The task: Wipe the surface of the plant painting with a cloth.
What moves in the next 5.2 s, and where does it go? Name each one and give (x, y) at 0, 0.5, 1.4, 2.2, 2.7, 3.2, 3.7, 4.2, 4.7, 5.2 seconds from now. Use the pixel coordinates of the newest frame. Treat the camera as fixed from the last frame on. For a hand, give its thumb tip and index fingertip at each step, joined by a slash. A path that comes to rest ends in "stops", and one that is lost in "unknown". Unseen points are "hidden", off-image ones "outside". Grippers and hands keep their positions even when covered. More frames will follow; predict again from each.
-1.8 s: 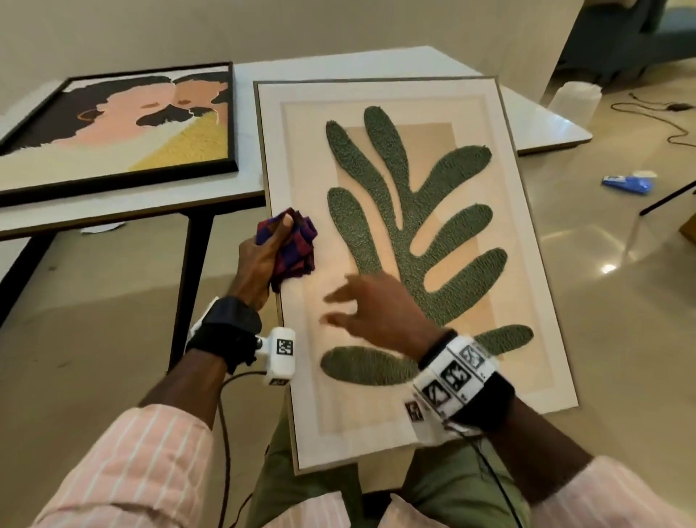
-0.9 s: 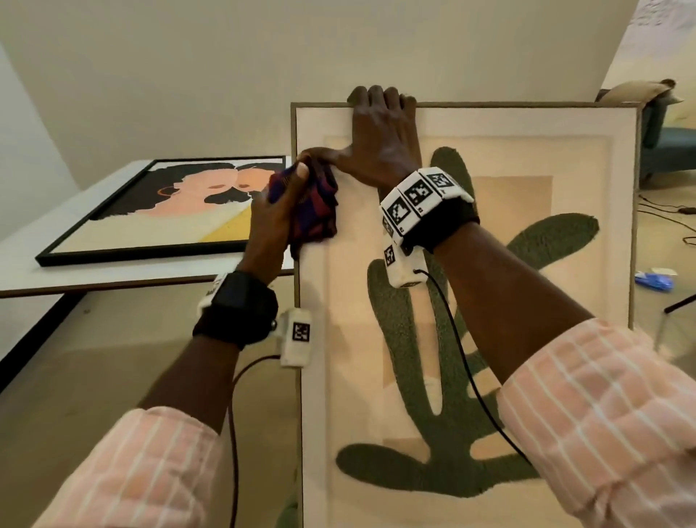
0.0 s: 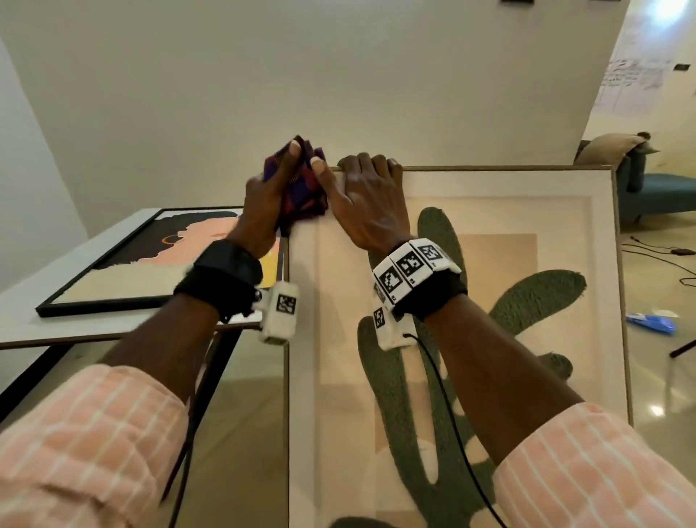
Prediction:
green plant painting in a light wood frame: (451, 390) (453, 388) (455, 392) (440, 391) (442, 391) (450, 393) (444, 387) (434, 376) (419, 373) (408, 377)
purple and red checked cloth: (297, 183) (318, 171) (324, 167) (368, 166) (446, 161) (449, 167) (592, 160) (445, 313) (421, 334) (421, 348)
left hand: (299, 153)/(310, 169) (247, 115)/(308, 155) (276, 148)/(328, 186) (347, 123)/(332, 139) (363, 138)/(335, 182) (397, 159)/(387, 177) (393, 167)/(388, 177) (404, 214)/(391, 211) (393, 232)/(375, 225) (375, 269)/(353, 242)
right hand: (321, 164)/(341, 179) (337, 143)/(346, 165) (303, 176)/(332, 164) (349, 166)/(372, 167) (418, 161)/(447, 170) (431, 175)/(456, 167) (576, 156)/(601, 162) (437, 324)/(453, 301) (416, 356)/(432, 325) (423, 376)/(429, 343)

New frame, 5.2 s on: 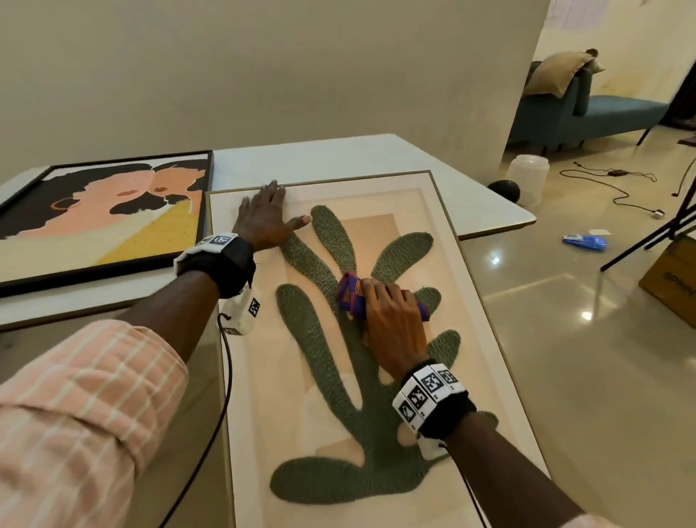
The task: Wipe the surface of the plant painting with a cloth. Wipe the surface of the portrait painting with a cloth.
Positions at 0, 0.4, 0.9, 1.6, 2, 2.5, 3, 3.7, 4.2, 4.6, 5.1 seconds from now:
green plant painting in a light wood frame: (352, 327) (354, 347) (354, 339) (339, 273) (328, 238) (319, 193) (315, 182) (296, 156) stops
purple and red checked cloth: (361, 297) (368, 370) outside (356, 405) (347, 313) (339, 245) (334, 225) (180, 241) (162, 240) (200, 256) (367, 348)
black-framed portrait painting of two women: (100, 220) (100, 220) (100, 220) (100, 220) (100, 220) (100, 220) (100, 220) (100, 220) (89, 215) (84, 198) (240, 232)
left hand: (306, 216)/(280, 186) (221, 328)/(205, 341) (219, 314)/(226, 343) (229, 303)/(224, 309) (248, 287)/(215, 297) (288, 261)/(250, 259) (286, 237)/(251, 246) outside outside outside (65, 325)/(69, 341)
right hand: (364, 325)/(370, 290) (379, 384)/(376, 353) outside/(352, 505) (345, 421)/(330, 389) (341, 338)/(331, 307) (334, 248)/(328, 239) (329, 233)/(325, 223) (156, 213)/(174, 221) (160, 211)/(181, 225) (190, 215)/(212, 233) (364, 309)/(369, 317)

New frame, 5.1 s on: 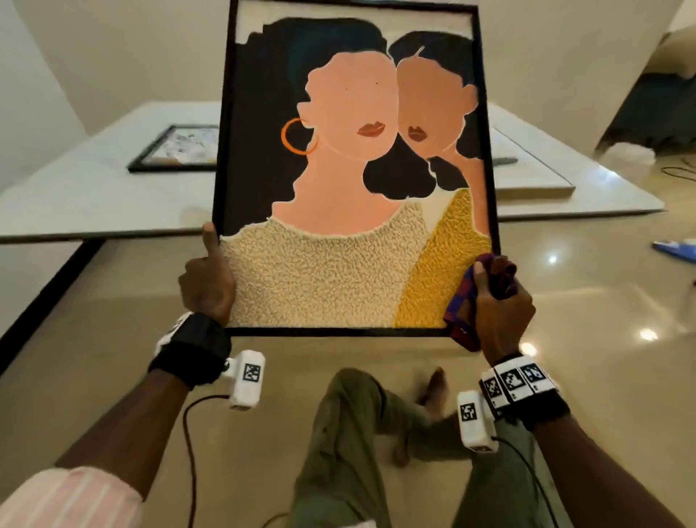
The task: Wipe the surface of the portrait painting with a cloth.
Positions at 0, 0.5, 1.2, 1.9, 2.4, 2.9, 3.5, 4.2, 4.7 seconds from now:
purple and red checked cloth: (473, 303) (556, 401) (554, 302) (391, 126) (355, 130) (356, 129) (382, 133) (427, 133) (491, 133)
black-framed portrait painting of two women: (353, 174) (437, 253) (435, 266) (434, 263) (439, 262) (438, 260) (434, 263) stops
left hand: (208, 234)/(201, 251) (299, 317)/(300, 347) (321, 244)/(297, 251) (326, 153)/(321, 181) (313, 156)/(316, 172) (322, 156)/(321, 181) (329, 161)/(321, 184) stops
right hand: (478, 264)/(478, 274) (567, 366)/(568, 372) (565, 271)/(570, 286) (389, 151)/(396, 123) (339, 159)/(352, 122) (341, 149)/(357, 122) (371, 153)/(384, 124) (416, 151)/(429, 123) (476, 146)/(494, 124)

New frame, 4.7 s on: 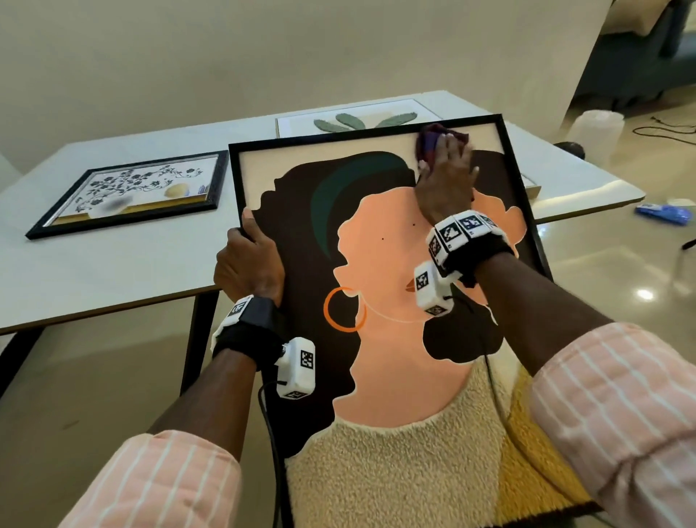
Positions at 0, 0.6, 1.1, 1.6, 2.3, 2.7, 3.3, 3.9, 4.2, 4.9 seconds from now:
purple and red checked cloth: (438, 145) (478, 148) (316, 208) (300, 245) (385, 225) (405, 220) (487, 206) (324, 268) (302, 277) (369, 282)
left hand: (244, 209)/(246, 234) (246, 210)/(246, 234) (234, 219)/(243, 223) (269, 238)/(247, 238) (295, 251)/(243, 245) (298, 254)/(246, 249) (300, 254)/(246, 250) (266, 263)/(248, 251) (258, 280)/(248, 258) (307, 294)/(256, 279)
right hand: (424, 163)/(441, 134) (465, 167)/(488, 143) (304, 233)/(314, 193) (305, 271)/(293, 235) (377, 247)/(386, 214) (392, 240)/(405, 208) (474, 222)/(497, 197) (321, 294)/(324, 259) (291, 317)/(282, 274) (372, 306)/(372, 265)

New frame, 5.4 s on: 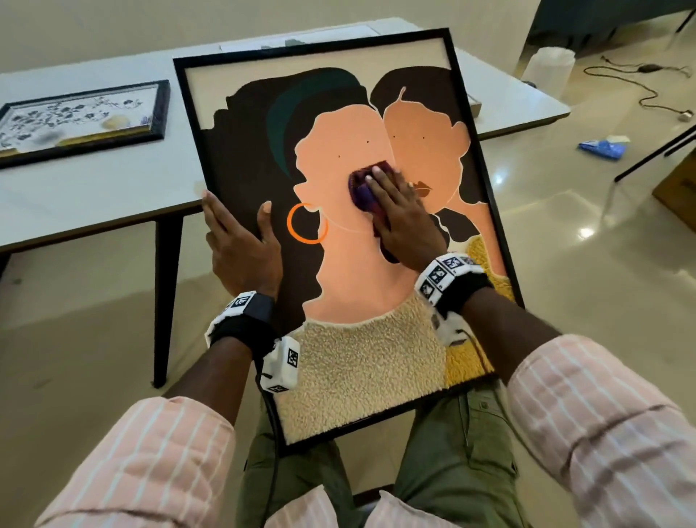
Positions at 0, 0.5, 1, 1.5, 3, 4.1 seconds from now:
purple and red checked cloth: (372, 188) (410, 186) (268, 243) (364, 231) (297, 292) (386, 263)
left hand: (266, 203)/(209, 196) (247, 206)/(208, 196) (223, 228)/(206, 204) (273, 237)/(219, 225) (246, 254)/(220, 234) (289, 265)/(233, 263)
right hand: (374, 211)/(372, 177) (395, 203)/(419, 180) (270, 294)/(251, 254) (356, 255)/(363, 222) (284, 335)/(261, 293) (398, 287)/(388, 253)

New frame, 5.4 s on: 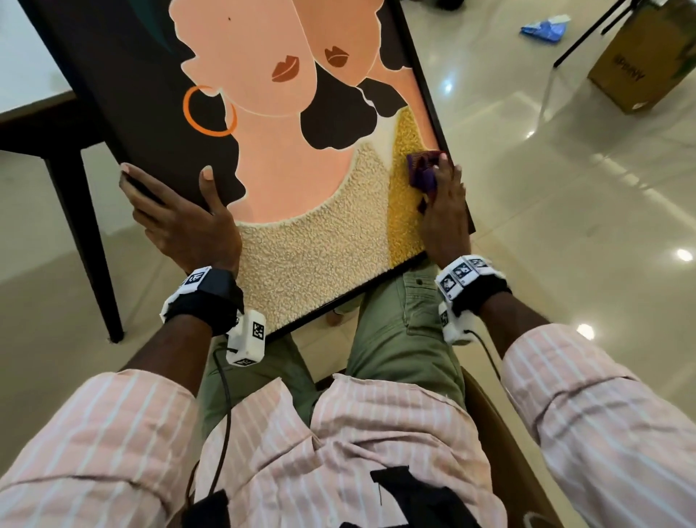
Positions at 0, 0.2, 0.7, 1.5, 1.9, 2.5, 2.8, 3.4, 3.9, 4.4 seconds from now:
purple and red checked cloth: (426, 173) (395, 201) (360, 183) (325, 274) (291, 239) (273, 291) (290, 299) (386, 29) outside outside
black-framed portrait painting of two women: (261, 95) (261, 95) (259, 94) (260, 96) (256, 97) (256, 98) (251, 93) (249, 93) (241, 115) (228, 112)
left hand: (202, 165)/(127, 171) (202, 166)/(127, 172) (201, 166)/(125, 172) (205, 170)/(131, 173) (202, 175)/(134, 179) (148, 214)/(142, 208) (144, 210)/(122, 197) outside outside outside
right hand: (432, 206)/(439, 167) (416, 229)/(403, 193) (376, 215)/(374, 174) (351, 274)/(315, 258) (325, 257)/(292, 230) (263, 327)/(232, 320) (297, 319)/(265, 323) outside outside outside

